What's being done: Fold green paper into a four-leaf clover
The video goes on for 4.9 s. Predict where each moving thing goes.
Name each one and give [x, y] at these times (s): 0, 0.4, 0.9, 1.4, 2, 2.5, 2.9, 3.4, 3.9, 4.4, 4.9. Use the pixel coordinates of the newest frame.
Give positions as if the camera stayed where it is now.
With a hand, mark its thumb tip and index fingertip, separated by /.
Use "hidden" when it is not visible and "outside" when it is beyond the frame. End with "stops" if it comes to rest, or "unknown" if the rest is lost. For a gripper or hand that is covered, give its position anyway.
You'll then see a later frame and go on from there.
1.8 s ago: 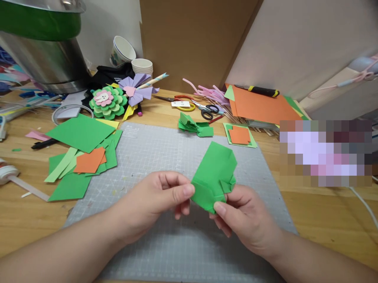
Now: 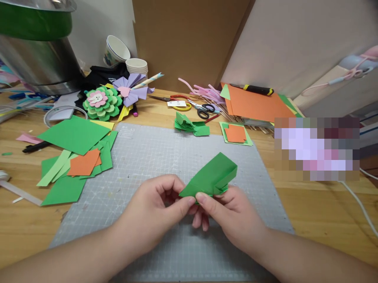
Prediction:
green origami leaf: [211, 178] [209, 181] [201, 177] [205, 176] [203, 180] [210, 187] [212, 188] [210, 190] [212, 180] [209, 182] [213, 190]
left hand: [203, 200]/[190, 207] [203, 201]/[192, 205] [195, 192]/[189, 198] [198, 192]/[195, 199] [201, 203]/[198, 210] [205, 213]/[198, 215] [201, 204]/[186, 208] [196, 205]/[170, 208] [194, 185]/[189, 204] [202, 203]/[201, 217] [207, 209]/[209, 231]
right hand: [193, 194]/[193, 214] [195, 198]/[196, 213] [195, 194]/[197, 207] [196, 193]/[202, 212] [194, 199]/[201, 218] [196, 209]/[200, 217] [197, 208]/[205, 215] [196, 211]/[205, 216] [198, 195]/[198, 205] [194, 196]/[199, 215] [195, 202]/[203, 224]

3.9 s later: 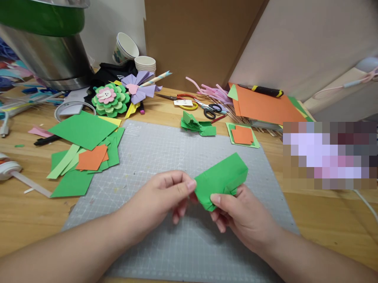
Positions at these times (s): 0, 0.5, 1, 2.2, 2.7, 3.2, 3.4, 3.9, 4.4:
green origami leaf: [220, 181] [216, 182] [222, 191] [217, 202] [219, 199] [215, 206] [214, 204] [201, 178] [196, 179]
left hand: [202, 185]/[196, 203] [210, 203]/[208, 217] [216, 210]/[218, 232] [198, 230]/[198, 243] [214, 222]/[199, 212] [205, 236]/[201, 241] [206, 234]/[194, 236] [202, 206]/[198, 213] [203, 199]/[199, 204]
right hand: [205, 195]/[204, 205] [201, 196]/[206, 215] [202, 202]/[209, 224] [206, 226]/[210, 241] [209, 225]/[214, 238] [212, 234]/[216, 244] [211, 234]/[212, 244] [205, 206]/[201, 219] [193, 211]/[199, 220]

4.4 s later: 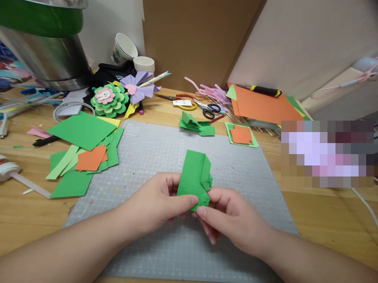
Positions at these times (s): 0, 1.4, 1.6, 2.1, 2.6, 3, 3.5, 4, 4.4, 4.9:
green origami leaf: [194, 178] [187, 190] [187, 191] [199, 205] [200, 208] [202, 209] [202, 214] [198, 219] [205, 209] [193, 210]
left hand: [202, 199]/[198, 203] [205, 197]/[195, 205] [202, 196]/[196, 202] [197, 191]/[194, 195] [192, 194]/[191, 198] [193, 199]/[196, 205] [203, 199]/[197, 204] [204, 196]/[193, 203] [201, 195]/[192, 198] [199, 196]/[192, 197]
right hand: [192, 210]/[198, 219] [202, 204]/[215, 222] [207, 190]/[213, 203] [202, 195]/[202, 201] [203, 199]/[205, 209] [202, 197]/[201, 208] [204, 200]/[205, 209] [200, 206]/[204, 214] [205, 191]/[207, 202] [201, 196]/[204, 206]

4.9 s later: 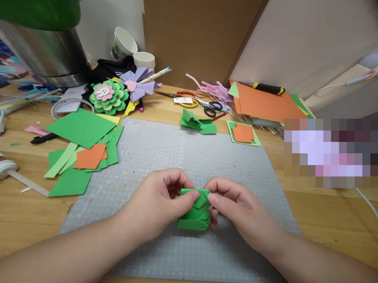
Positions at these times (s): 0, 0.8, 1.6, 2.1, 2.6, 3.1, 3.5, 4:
green origami leaf: [195, 210] [198, 205] [203, 209] [203, 219] [204, 224] [201, 212] [200, 216] [200, 224]
left hand: [201, 195]/[193, 197] [202, 190]/[196, 195] [204, 202]/[202, 207] [202, 207]/[197, 220] [203, 210]/[197, 223] [200, 196]/[192, 210] [201, 200]/[194, 212] [206, 207]/[197, 215]
right hand: [203, 195]/[206, 206] [209, 192]/[213, 203] [205, 191]/[207, 203] [205, 199]/[207, 211] [209, 197]/[206, 204] [210, 190]/[216, 203] [201, 202]/[209, 212] [205, 202]/[211, 215]

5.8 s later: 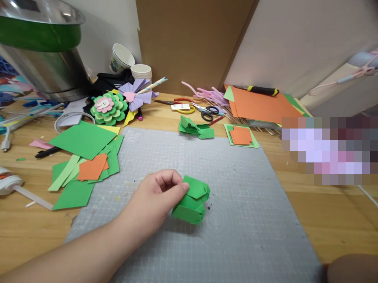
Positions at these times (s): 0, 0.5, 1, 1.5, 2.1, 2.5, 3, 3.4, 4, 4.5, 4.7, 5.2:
green origami leaf: [192, 200] [192, 194] [196, 189] [202, 196] [206, 208] [205, 213] [205, 218] [206, 218] [206, 222] [197, 204] [199, 208] [205, 195]
left hand: [193, 183]/[181, 194] [191, 179]/[183, 187] [196, 184]/[183, 187] [200, 198]/[191, 193] [201, 200]/[195, 204] [202, 200]/[193, 208] [202, 205]/[193, 212] [199, 199]/[191, 211] [203, 208]/[194, 219] [191, 189]/[182, 204] [193, 192]/[185, 208] [184, 181]/[192, 176]

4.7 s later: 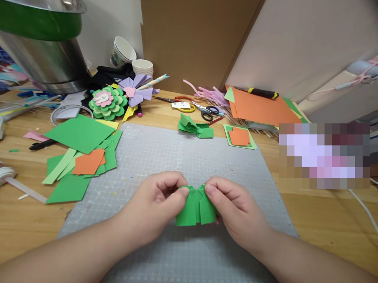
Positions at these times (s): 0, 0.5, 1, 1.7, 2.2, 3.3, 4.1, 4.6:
green origami leaf: [196, 206] [203, 194] [194, 183] [189, 186] [164, 162] [173, 180] [187, 194] [192, 200]
green origami leaf: [187, 123] [187, 123] [187, 123] [187, 123] [187, 123] [201, 177] [215, 191] [216, 196]
left hand: [191, 190]/[182, 205] [182, 179]/[191, 174] [189, 182]/[182, 185] [190, 176]/[183, 178] [166, 151]/[161, 155] [180, 165]/[177, 167] [194, 181]/[186, 180] [200, 191]/[192, 192]
right hand: [205, 186]/[210, 209] [207, 173]/[214, 196] [213, 169]/[199, 192] [195, 189]/[192, 189] [194, 135]/[196, 110] [230, 192]/[212, 187] [210, 176]/[207, 173] [208, 185]/[203, 178]

